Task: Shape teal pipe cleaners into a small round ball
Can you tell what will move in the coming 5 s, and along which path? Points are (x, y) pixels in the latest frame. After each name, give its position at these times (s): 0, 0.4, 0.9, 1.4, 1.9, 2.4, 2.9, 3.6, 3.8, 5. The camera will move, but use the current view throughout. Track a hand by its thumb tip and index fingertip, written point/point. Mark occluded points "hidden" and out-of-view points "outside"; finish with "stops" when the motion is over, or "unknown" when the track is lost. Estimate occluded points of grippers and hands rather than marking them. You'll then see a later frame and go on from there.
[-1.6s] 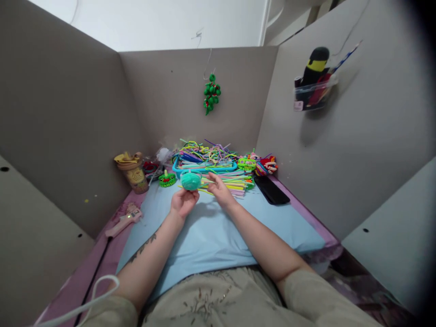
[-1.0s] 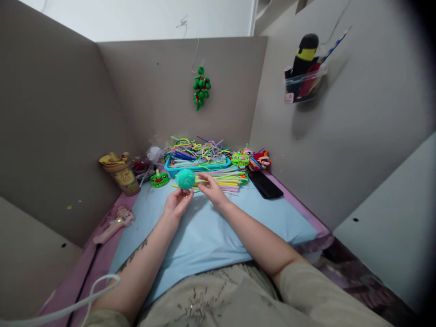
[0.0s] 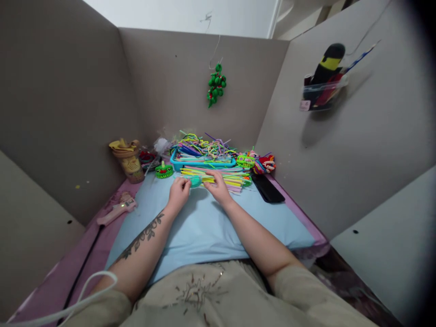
left hand: (190, 182)/(190, 187) (198, 187)/(197, 190) (197, 186)/(197, 188) (198, 188)/(197, 190) (195, 186)/(183, 174) (191, 182)/(185, 179) (190, 188)/(191, 186) (190, 192)/(191, 192) (189, 191)/(192, 189) (193, 184)/(191, 179)
right hand: (205, 183)/(206, 174) (201, 187)/(203, 180) (198, 186)/(198, 185) (200, 190)/(201, 187) (200, 188)/(201, 187) (199, 191)/(199, 190) (201, 188)/(201, 188) stops

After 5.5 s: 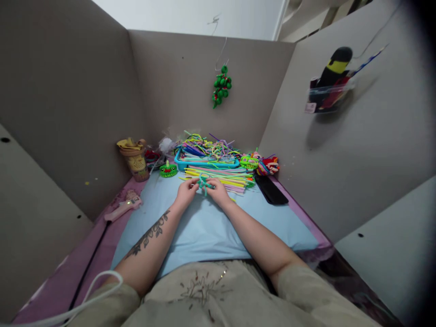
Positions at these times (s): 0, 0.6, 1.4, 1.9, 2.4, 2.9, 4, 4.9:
left hand: (199, 185)/(200, 181) (197, 184)/(198, 184) (203, 190)/(204, 185) (201, 187)/(203, 188) (196, 184)/(197, 181) (199, 188)/(200, 186) (194, 184)/(192, 188) (196, 183)/(196, 187)
right hand: (203, 188)/(204, 187) (201, 190)/(201, 189) (204, 189)/(204, 188) (208, 184)/(209, 184) (206, 187)/(207, 187) (203, 188)/(205, 188) (209, 183)/(209, 179) (208, 183)/(209, 182)

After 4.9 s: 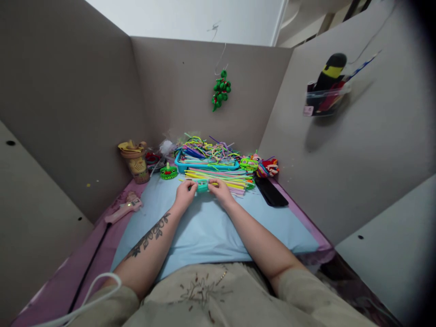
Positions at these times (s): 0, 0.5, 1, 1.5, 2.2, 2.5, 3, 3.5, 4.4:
right hand: (208, 185)/(210, 184) (203, 191)/(204, 191) (206, 192)/(207, 192) (207, 193)/(209, 193) (206, 189)/(207, 188) (209, 185)/(211, 185) (206, 190)/(207, 188) stops

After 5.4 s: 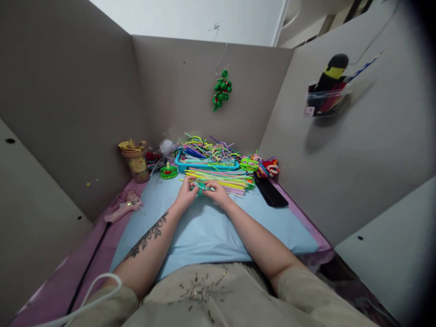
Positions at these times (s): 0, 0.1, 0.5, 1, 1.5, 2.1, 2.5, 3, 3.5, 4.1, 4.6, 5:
right hand: (202, 191)/(205, 191) (203, 191)/(206, 191) (204, 189)/(204, 189) (203, 190)/(202, 192) (205, 191)/(202, 191) (207, 192)/(206, 193) (212, 193)/(212, 195) (206, 194)/(204, 192) (204, 196)/(203, 195) (206, 193)/(205, 193) stops

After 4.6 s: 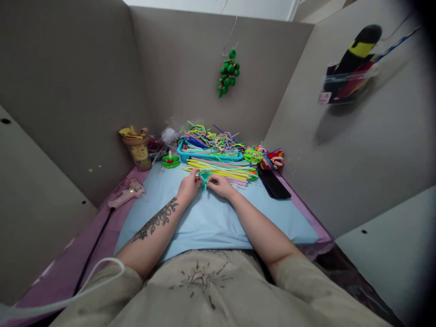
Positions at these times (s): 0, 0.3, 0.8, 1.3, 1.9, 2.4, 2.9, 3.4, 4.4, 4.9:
left hand: (200, 182)/(200, 171) (202, 183)/(200, 174) (202, 180)/(198, 167) (200, 182)/(201, 182) (200, 182)/(203, 180) (201, 184)/(203, 184) (199, 174)/(198, 179) (199, 174)/(198, 178) (197, 174)/(197, 172) (203, 180)/(204, 173)
right hand: (208, 184)/(207, 184) (209, 183)/(207, 180) (207, 184)/(205, 184) (206, 183)/(208, 186) (205, 186)/(205, 184) (205, 185)/(205, 186) (214, 175)/(214, 163) (211, 176)/(212, 167) (208, 180)/(209, 181) (208, 179)/(208, 180)

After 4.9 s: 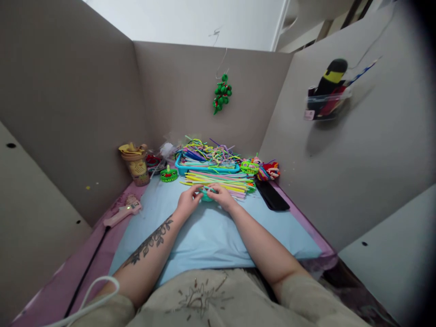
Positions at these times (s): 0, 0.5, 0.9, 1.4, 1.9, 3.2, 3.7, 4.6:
teal pipe cleaner ball: (206, 195) (203, 193) (202, 192) (206, 188) (207, 189) (204, 187) (204, 184) (208, 182)
left hand: (202, 195)/(203, 187) (200, 192)/(199, 186) (197, 190)/(197, 191) (196, 188)/(196, 187) (202, 194)/(204, 186) (197, 191)/(199, 190) stops

